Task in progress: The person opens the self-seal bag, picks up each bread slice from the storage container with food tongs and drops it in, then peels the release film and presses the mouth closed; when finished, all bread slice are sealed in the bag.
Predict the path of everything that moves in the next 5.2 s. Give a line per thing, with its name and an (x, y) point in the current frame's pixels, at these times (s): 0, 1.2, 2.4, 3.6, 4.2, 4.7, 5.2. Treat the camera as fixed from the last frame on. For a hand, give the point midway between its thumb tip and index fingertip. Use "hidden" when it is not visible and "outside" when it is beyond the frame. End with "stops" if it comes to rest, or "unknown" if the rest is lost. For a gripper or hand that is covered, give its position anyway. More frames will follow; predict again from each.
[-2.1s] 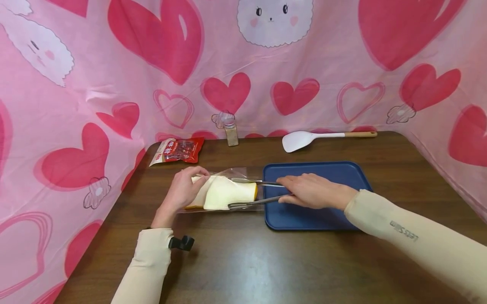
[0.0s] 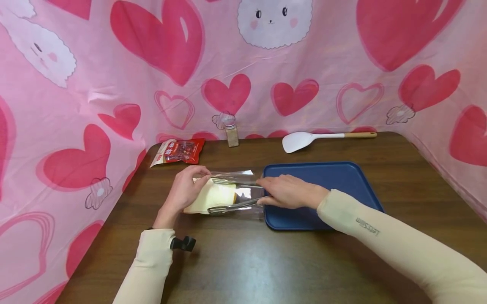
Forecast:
metal food tongs: (255, 194) (249, 192) (254, 191) (335, 177) (420, 185) (423, 199) (424, 204)
left hand: (208, 177) (209, 177) (210, 179) (209, 188) (213, 183) (228, 170) (233, 176)
right hand: (257, 194) (250, 193) (256, 190) (341, 182) (427, 194) (438, 213) (433, 218)

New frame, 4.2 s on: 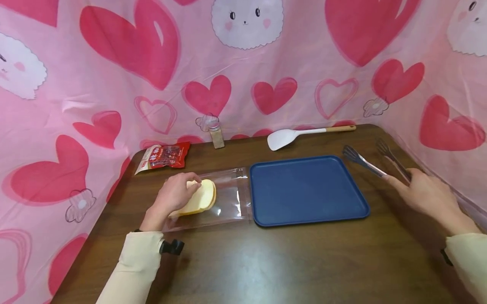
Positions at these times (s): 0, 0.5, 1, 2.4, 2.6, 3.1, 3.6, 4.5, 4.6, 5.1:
clear self-seal bag: (208, 198) (209, 199) (210, 200) (226, 172) (225, 175) (219, 174) stops
white bread slice: (197, 196) (197, 196) (197, 196) (214, 191) (219, 193) (222, 190) (220, 192) stops
white bread slice: (198, 201) (198, 201) hidden (216, 182) (220, 183) (218, 183) (215, 184) (215, 186) stops
metal food tongs: (394, 173) (398, 186) (399, 191) (398, 195) stops
left hand: (199, 185) (214, 172) (219, 177) (197, 145) (199, 147) (183, 157) (178, 162) (184, 152) (183, 151) (181, 149)
right hand: (401, 182) (412, 198) (408, 204) (256, 174) (253, 168) (251, 156) (245, 150) (246, 148) (246, 147) (242, 140)

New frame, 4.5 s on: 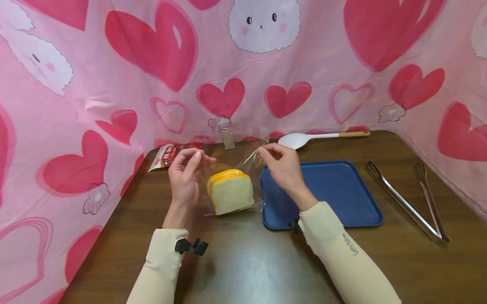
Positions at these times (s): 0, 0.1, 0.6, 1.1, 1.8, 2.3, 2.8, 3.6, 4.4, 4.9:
white bread slice: (232, 194) (232, 194) (229, 194) (229, 198) (232, 200) (233, 202) stops
white bread slice: (227, 187) (226, 187) (223, 187) (222, 191) (226, 192) (228, 194) stops
left hand: (197, 152) (197, 151) (194, 149) (201, 152) (208, 156) (212, 160) (216, 163) (219, 166) (221, 166) (217, 163)
right hand: (258, 150) (258, 150) (255, 143) (198, 154) (204, 154) (209, 160) (215, 164) (221, 160) (225, 153) (242, 139)

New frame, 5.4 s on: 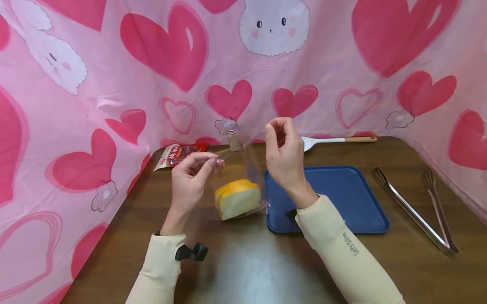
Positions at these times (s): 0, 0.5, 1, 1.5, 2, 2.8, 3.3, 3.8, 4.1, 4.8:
thin clear release film strip: (246, 144) (268, 129) (290, 127) (308, 127) (326, 126) (398, 142) (417, 191) hidden hidden hidden
left hand: (215, 159) (205, 156) (201, 156) (200, 155) (199, 155) (201, 156) stops
right hand: (268, 127) (289, 115) (321, 109) (356, 107) (378, 106) (428, 120) (423, 164) (389, 178) (383, 181) (363, 160)

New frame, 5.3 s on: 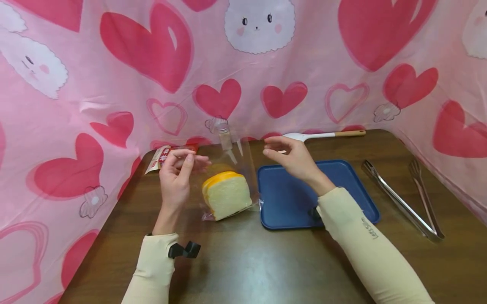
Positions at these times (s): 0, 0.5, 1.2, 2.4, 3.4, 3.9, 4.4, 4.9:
left hand: (192, 154) (191, 154) (184, 153) (181, 159) (185, 164) (183, 158) stops
right hand: (267, 147) (245, 141) (256, 139) (264, 142) (266, 142) (265, 128) (202, 163) (213, 168)

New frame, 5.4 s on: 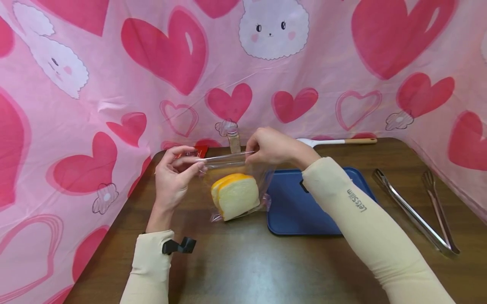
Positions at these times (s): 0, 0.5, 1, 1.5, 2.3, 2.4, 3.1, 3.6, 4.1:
clear self-seal bag: (237, 182) (235, 181) (233, 182) (234, 181) (234, 183) (233, 183) (232, 195) (234, 201) hidden
white bread slice: (239, 198) (237, 196) (235, 197) (235, 197) (235, 196) (234, 196) (229, 204) (231, 206) hidden
white bread slice: (232, 192) (230, 190) (228, 192) (228, 191) (229, 193) (229, 193) (227, 207) (230, 212) hidden
left hand: (196, 157) (192, 155) (189, 156) (203, 174) (207, 187) (207, 186) (202, 190) (206, 205) unknown
right hand: (247, 163) (265, 157) (266, 154) (264, 153) (261, 193) (261, 193) (262, 198) (260, 208) unknown

